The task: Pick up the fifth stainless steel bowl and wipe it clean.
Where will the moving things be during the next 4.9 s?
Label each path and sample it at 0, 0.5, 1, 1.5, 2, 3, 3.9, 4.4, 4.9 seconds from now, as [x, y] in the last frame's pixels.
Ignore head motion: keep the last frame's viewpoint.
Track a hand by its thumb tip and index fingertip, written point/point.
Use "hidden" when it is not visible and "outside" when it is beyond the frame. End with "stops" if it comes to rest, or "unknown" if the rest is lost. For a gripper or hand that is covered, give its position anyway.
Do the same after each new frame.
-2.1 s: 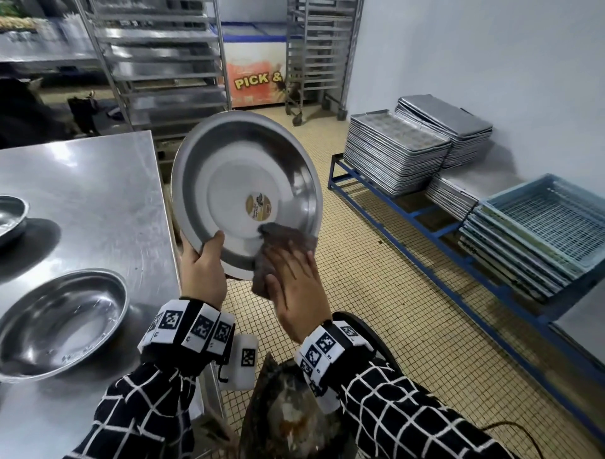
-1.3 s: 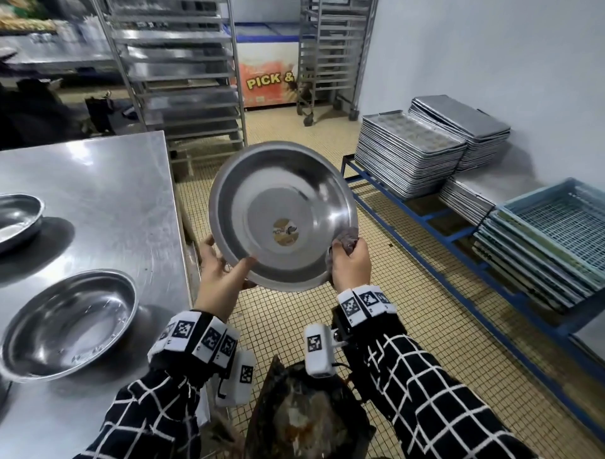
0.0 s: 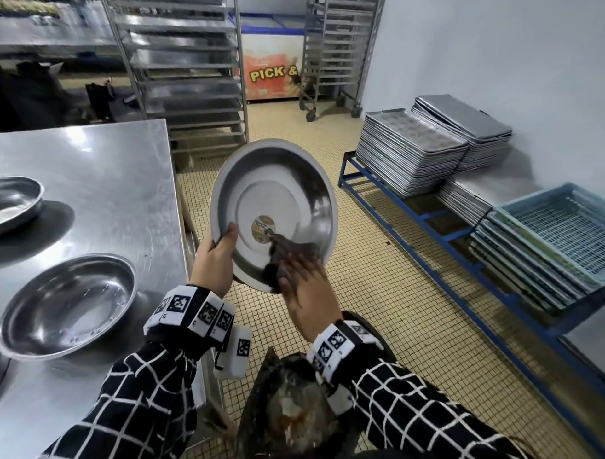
steel bowl with gold sticker inside: [273, 215] [271, 202] [285, 223] [275, 190] [292, 202] [283, 225] [256, 200] [261, 224] [238, 216]
gray-brown wiping cloth: [289, 256] [334, 217] [351, 227] [332, 251] [270, 237] [332, 218] [317, 262] [238, 265] [261, 256]
left hand: [234, 222]/[240, 222] [230, 215]/[236, 220] [249, 233]/[237, 223] [258, 237]/[256, 226] [251, 205]/[253, 196] [242, 225]/[246, 221] [242, 248]/[240, 241] [212, 222]/[218, 231] [193, 218]/[207, 225]
right hand: [281, 274]/[273, 259] [316, 241]/[335, 215] [341, 232]/[344, 233] [335, 232]/[330, 235] [276, 260]/[271, 240] [331, 238]/[335, 215] [324, 235]/[317, 242] [245, 290]/[242, 264] [257, 271]/[252, 266]

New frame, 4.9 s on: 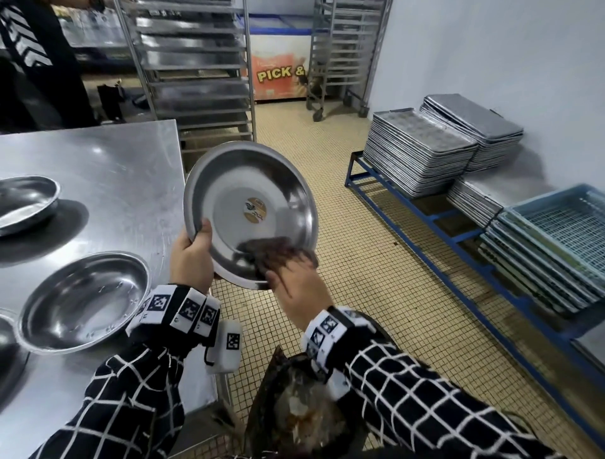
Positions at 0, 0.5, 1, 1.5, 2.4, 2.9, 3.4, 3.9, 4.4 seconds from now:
steel bowl with gold sticker inside: [251, 215] [266, 236] [282, 240] [251, 217] [259, 242] [266, 236] [274, 224] [286, 242] [300, 230]
gray-brown wiping cloth: [272, 255] [319, 232] [355, 241] [325, 261] [294, 264] [328, 228] [344, 234] [354, 212] [368, 213]
left hand: [207, 217]/[220, 224] [221, 235]/[232, 244] [242, 255]/[233, 239] [225, 253]/[224, 249] [215, 240]/[224, 245] [222, 238]/[232, 247] [224, 233]/[232, 239] [231, 237]/[234, 240] [249, 227]/[266, 231]
right hand: [269, 270]/[264, 265] [318, 255]/[323, 232] [339, 242]/[338, 240] [331, 239]/[323, 238] [289, 282]/[287, 265] [323, 247]/[339, 221] [337, 238]/[339, 235] [351, 218]/[345, 218] [361, 218]/[356, 217]

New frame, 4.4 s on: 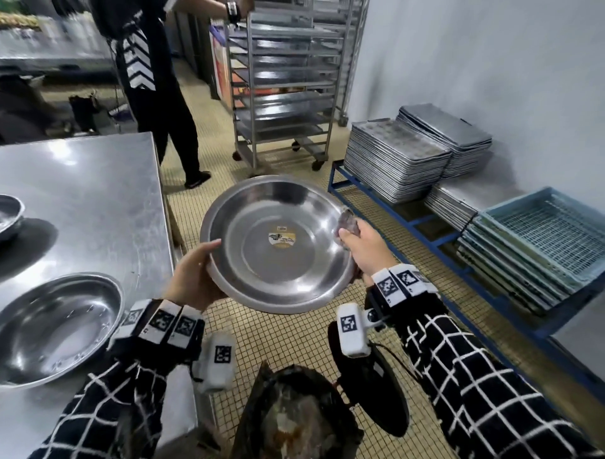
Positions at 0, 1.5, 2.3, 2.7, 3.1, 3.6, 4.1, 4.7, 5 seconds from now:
steel bowl with gold sticker inside: [280, 244] [286, 219] [293, 229] [282, 218] [275, 236] [176, 218] [86, 216] [88, 242] [64, 236]
gray-brown wiping cloth: [347, 224] [356, 232] [367, 233] [352, 234] [353, 225] [236, 244] [134, 215] [137, 230] [89, 208]
left hand: [226, 244]/[244, 247] [232, 239]/[255, 238] [235, 233]/[259, 235] [251, 242]/[266, 246] [214, 229]/[241, 228] [127, 250]/[134, 259] [24, 251]/[16, 257] [16, 273]/[15, 280] outside
right hand: [340, 230]/[336, 229] [345, 234]/[346, 225] [351, 238]/[352, 227] [342, 237]/[347, 230] [344, 231]/[341, 228] [231, 234]/[237, 225] [130, 217]/[133, 212] [127, 226]/[135, 228] [80, 209]/[83, 210]

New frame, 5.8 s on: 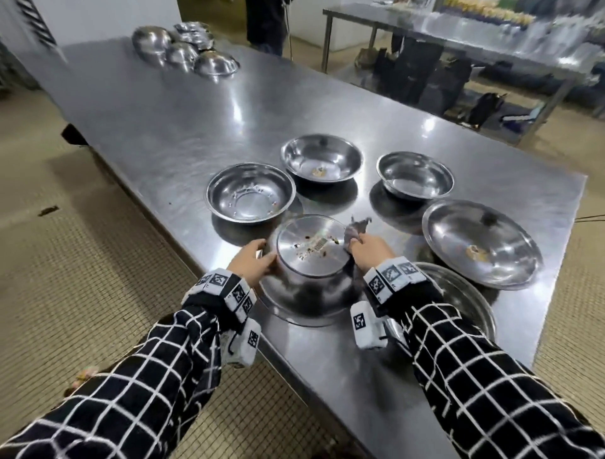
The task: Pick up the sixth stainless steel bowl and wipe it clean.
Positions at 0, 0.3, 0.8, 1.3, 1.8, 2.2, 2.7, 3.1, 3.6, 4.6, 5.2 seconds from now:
steel bowl with barcode on base: [310, 267] [295, 298] [256, 333] [361, 351] outside outside outside outside outside outside outside
gray-brown wiping cloth: [355, 231] [341, 260] [317, 329] [491, 415] outside outside outside outside outside outside outside
left hand: [275, 254]/[266, 243] [258, 292]/[239, 272] [201, 289]/[212, 302] [303, 295]/[309, 308] [528, 435]/[518, 429] outside/[598, 448] outside outside outside outside outside
right hand: [356, 239]/[355, 244] [339, 272]/[344, 272] [314, 344]/[317, 334] [506, 441]/[499, 423] outside outside outside outside outside outside outside

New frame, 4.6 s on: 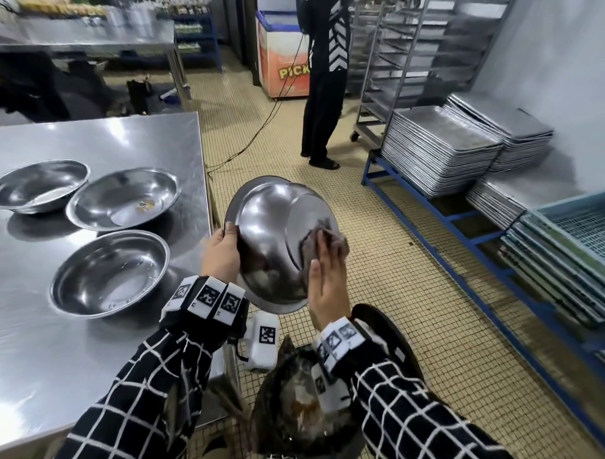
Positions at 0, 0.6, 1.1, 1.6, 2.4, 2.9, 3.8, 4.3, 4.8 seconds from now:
steel bowl with barcode on base: [282, 243] [280, 261] [284, 282] [289, 288] [312, 298] [303, 312] [299, 293] [310, 303] [316, 318]
gray-brown wiping cloth: [320, 246] [343, 271] [302, 219] [297, 234] [382, 270] [337, 248] [336, 239] [383, 285] [342, 260]
left hand: [230, 220]/[244, 231] [242, 226]/[250, 239] [258, 237]/[266, 248] [266, 242]/[274, 255] [262, 267]/[266, 262] [281, 266]/[283, 260] [276, 252]/[278, 266] [265, 269]/[265, 262] [293, 273]/[297, 276]
right hand: [311, 263]/[320, 231] [346, 261]/[348, 256] [306, 240]/[302, 228] [284, 263]/[282, 243] [372, 259]/[369, 272] [331, 252]/[329, 248] [314, 259]/[318, 242] [377, 274]/[371, 280] [337, 260]/[335, 261]

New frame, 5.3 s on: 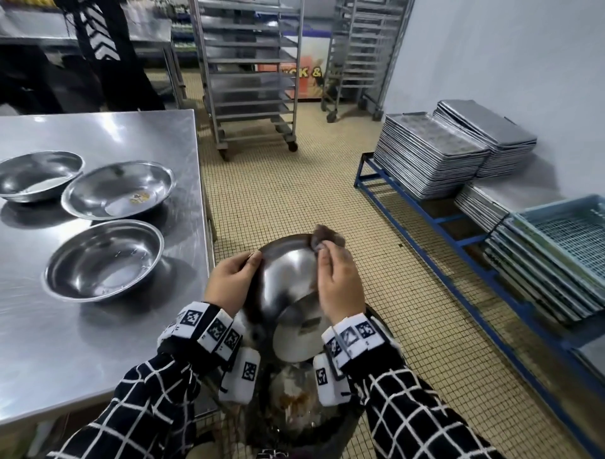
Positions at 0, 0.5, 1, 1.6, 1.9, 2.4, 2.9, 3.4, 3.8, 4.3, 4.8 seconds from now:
steel bowl with barcode on base: [292, 297] [287, 281] [298, 276] [302, 289] [296, 283] [295, 271] [297, 276] [298, 287] [286, 288] [286, 287] [279, 273]
gray-brown wiping cloth: [325, 238] [305, 232] [363, 274] [331, 235] [298, 228] [338, 226] [350, 242] [361, 253] [315, 219] [334, 254] [298, 230]
left hand: [258, 252]/[265, 258] [269, 237]/[269, 254] [250, 240]/[258, 244] [282, 244]/[283, 250] [278, 235]/[281, 249] [262, 227]/[270, 240] [258, 234]/[266, 247] [254, 254]/[250, 247] [259, 241]/[261, 251] [249, 244]/[256, 256] [262, 235]/[266, 248]
right hand: [327, 253]/[323, 251] [286, 256]/[298, 230] [359, 263]/[352, 266] [333, 237]/[333, 228] [294, 251]/[297, 236] [336, 237]/[334, 229] [353, 239]/[342, 239] [349, 247]/[349, 253] [312, 228]/[311, 215] [342, 250]/[330, 259] [294, 247]/[298, 234]

